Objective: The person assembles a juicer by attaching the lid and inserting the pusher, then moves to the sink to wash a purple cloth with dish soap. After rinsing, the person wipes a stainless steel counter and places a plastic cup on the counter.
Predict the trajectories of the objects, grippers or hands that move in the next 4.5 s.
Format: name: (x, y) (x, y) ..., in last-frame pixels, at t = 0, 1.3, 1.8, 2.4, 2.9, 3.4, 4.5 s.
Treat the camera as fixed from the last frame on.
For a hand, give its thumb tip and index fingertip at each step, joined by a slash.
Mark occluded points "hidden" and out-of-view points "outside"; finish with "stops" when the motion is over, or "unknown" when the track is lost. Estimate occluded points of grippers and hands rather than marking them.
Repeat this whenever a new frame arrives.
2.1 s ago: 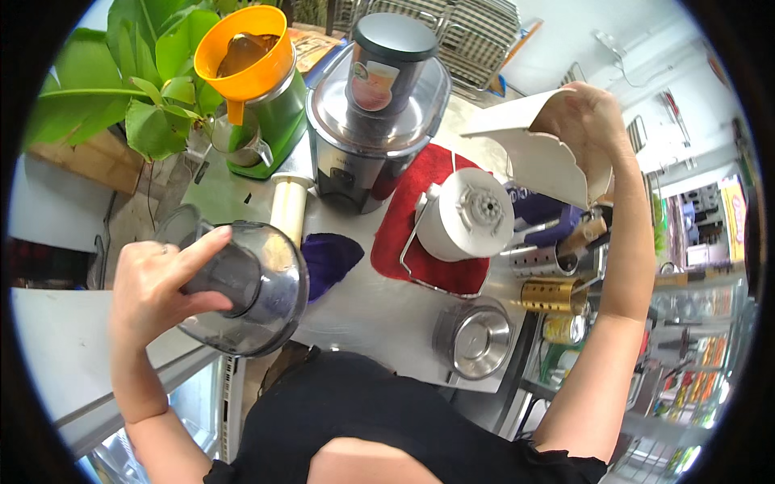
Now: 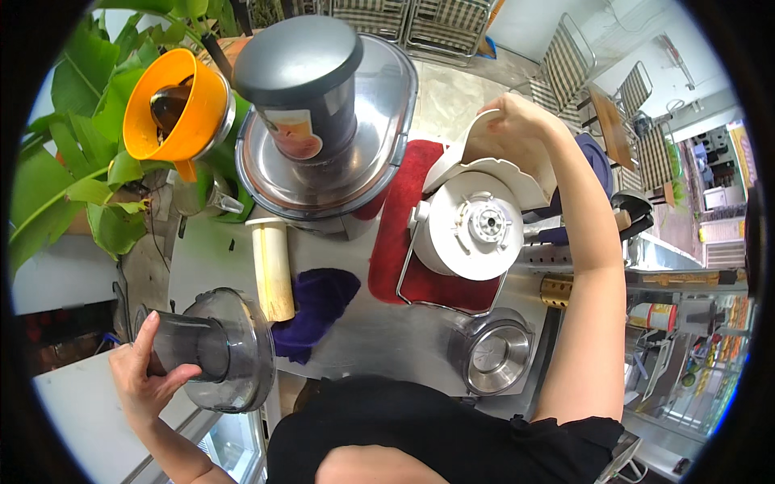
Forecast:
smoky clear juicer lid with feed chute: (220, 348) (217, 292) (211, 290) (204, 289) stops
cream plastic pulp container: (494, 155) (494, 150) (515, 153) (483, 152) (465, 146) (477, 151) (510, 158)
left hand: (200, 377)/(149, 311) (222, 320)/(209, 276) (479, 139)/(479, 109) (455, 116)/(454, 110) (438, 112)/(436, 102) (452, 116)/(448, 103) (533, 133)/(546, 95)
right hand: (496, 133)/(483, 119) (510, 128)/(499, 109) (530, 172)/(535, 144) (490, 275)/(509, 245) (490, 265)/(496, 237) (502, 269)/(487, 243) (536, 315)/(545, 290)

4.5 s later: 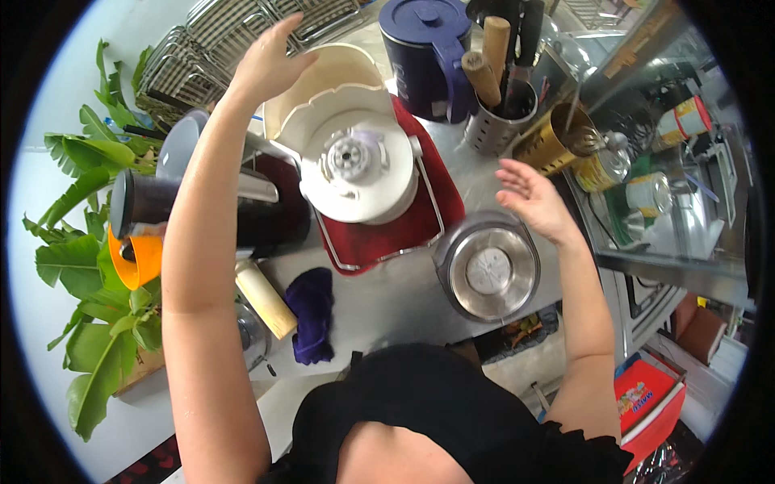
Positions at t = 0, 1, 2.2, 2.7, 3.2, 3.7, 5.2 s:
cream plastic pulp container: (325, 85) (325, 85) (270, 101) (263, 106) (226, 135) stops
clear juicer bowl with steel filter basket: (488, 267) (496, 286) (378, 128) (382, 128) (385, 128) (383, 127) (374, 128)
small clear juice spout: hidden hidden (399, 229) (408, 217) (400, 214) (403, 213) (396, 277)
left hand: (313, 54)/(297, 17) (445, 279)/(423, 231) (304, 25)/(302, 40) (327, 52)/(324, 47) (330, 98)/(325, 51) (335, 99)/(326, 53) (297, 111)/(297, 96)
right hand: (498, 200)/(502, 164) (516, 267)/(507, 242) (420, 125)/(441, 121) (408, 118)/(430, 118) (414, 115)/(442, 112) (407, 119)/(440, 79) (398, 107)/(404, 67)

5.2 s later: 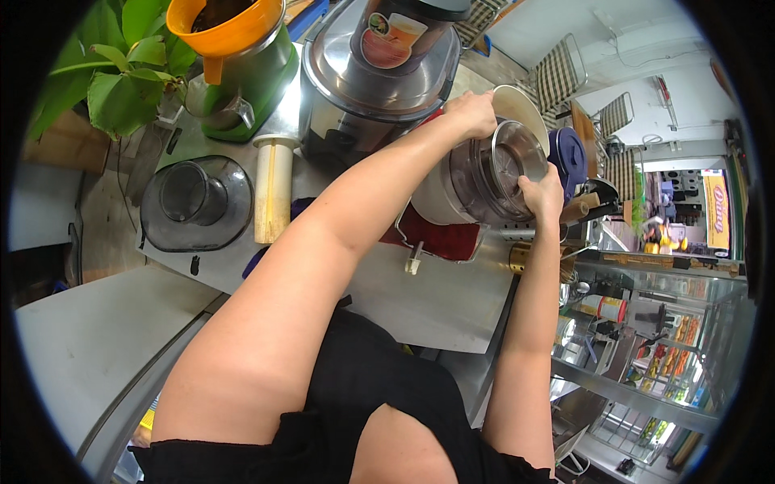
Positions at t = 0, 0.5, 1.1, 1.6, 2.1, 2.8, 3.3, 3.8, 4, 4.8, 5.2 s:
cream plastic pulp container: (518, 109) (518, 109) (498, 109) (501, 111) (508, 113) (504, 115) (504, 115) (504, 115) (504, 115) (450, 93) (436, 77)
left hand: (486, 113)/(484, 100) (483, 110)/(477, 102) (488, 185)/(448, 144) (490, 185)/(455, 150) (492, 187)/(452, 149) (530, 145)/(527, 134) (512, 132)/(504, 125) (510, 154)/(512, 125) (487, 151)/(506, 122) (434, 266)/(434, 263) (453, 233)/(426, 216)
right hand: (524, 178)/(544, 164) (524, 170)/(538, 160) (528, 129)/(528, 128) (534, 128)/(531, 123) (531, 130)/(529, 117) (570, 130)/(567, 126) (537, 187)/(518, 168) (496, 214)/(517, 198) (500, 218)/(516, 199) (460, 121)/(449, 110) (452, 113)/(434, 106)

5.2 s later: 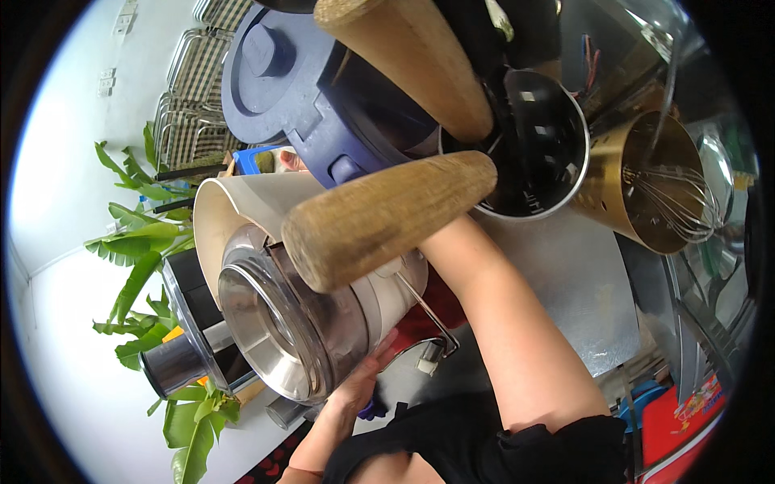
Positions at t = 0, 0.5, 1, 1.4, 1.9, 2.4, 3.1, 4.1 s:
cream plastic pulp container: (248, 203) (271, 205) (253, 188) (243, 185) (262, 185) (254, 193) (249, 152) (214, 224)
clear juicer bowl with steel filter basket: (288, 317) (288, 317) (288, 317) (288, 317) (288, 317) (290, 321) (254, 378) (251, 393)
left hand: (376, 359)/(378, 324) (391, 355)/(378, 318) (296, 344)/(297, 326) (264, 273)/(287, 223) (285, 266)/(287, 232) (334, 268)/(313, 248) (308, 248)/(319, 224) (255, 336)/(231, 281)
right hand: (319, 147)/(315, 157) (314, 141)/(317, 159) (347, 144)/(329, 152) (354, 153)/(351, 172) (377, 156)/(365, 181) (320, 153)/(321, 186) (307, 294)/(222, 250) (297, 305)/(245, 208)

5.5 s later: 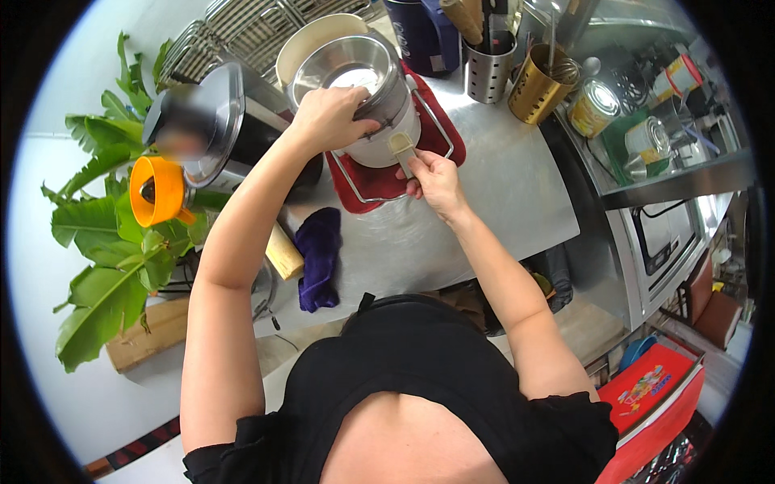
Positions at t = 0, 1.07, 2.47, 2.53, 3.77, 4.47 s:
small clear juice spout: (403, 151) (384, 148) (388, 175) (387, 173) (387, 138) (387, 140)
right hand: (411, 158)/(399, 159) (392, 151)/(386, 158) (390, 185)/(388, 140) (392, 187)/(388, 141) (390, 143)/(398, 143) (384, 154)/(394, 146)

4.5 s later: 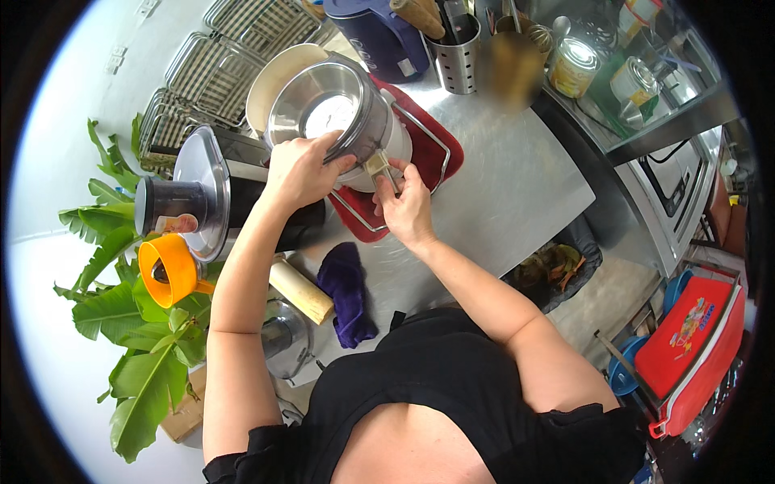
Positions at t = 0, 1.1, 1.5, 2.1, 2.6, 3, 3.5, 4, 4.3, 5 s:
clear juicer bowl with steel filter basket: (327, 116) (329, 116) (328, 117) (340, 120) (362, 111) (373, 109) (312, 141) stops
small clear juice spout: (379, 166) (377, 166) (384, 169) (391, 169) (406, 159) (418, 154) (377, 180) stops
purple cloth: (346, 293) (346, 293) (346, 293) (346, 293) (346, 293) (346, 293) (346, 293) (346, 302) (348, 323) (348, 323)
left hand: (352, 160)/(338, 134) (351, 164)/(341, 141) (352, 171)/(338, 140) (340, 128)/(338, 124) (309, 97)/(297, 97) (315, 95)/(304, 95) (199, 323)/(193, 317) (354, 349)/(346, 344) (336, 363)/(338, 356) (314, 361)/(318, 360)
right hand: (380, 180)/(387, 167) (380, 162)/(380, 155) (402, 144)/(419, 136) (332, 79)/(335, 46) (329, 81)/(318, 62) (336, 76)/(321, 56) (260, 129)/(267, 123) (367, 291)/(362, 278) (311, 367)/(314, 359) (282, 338)/(237, 308)

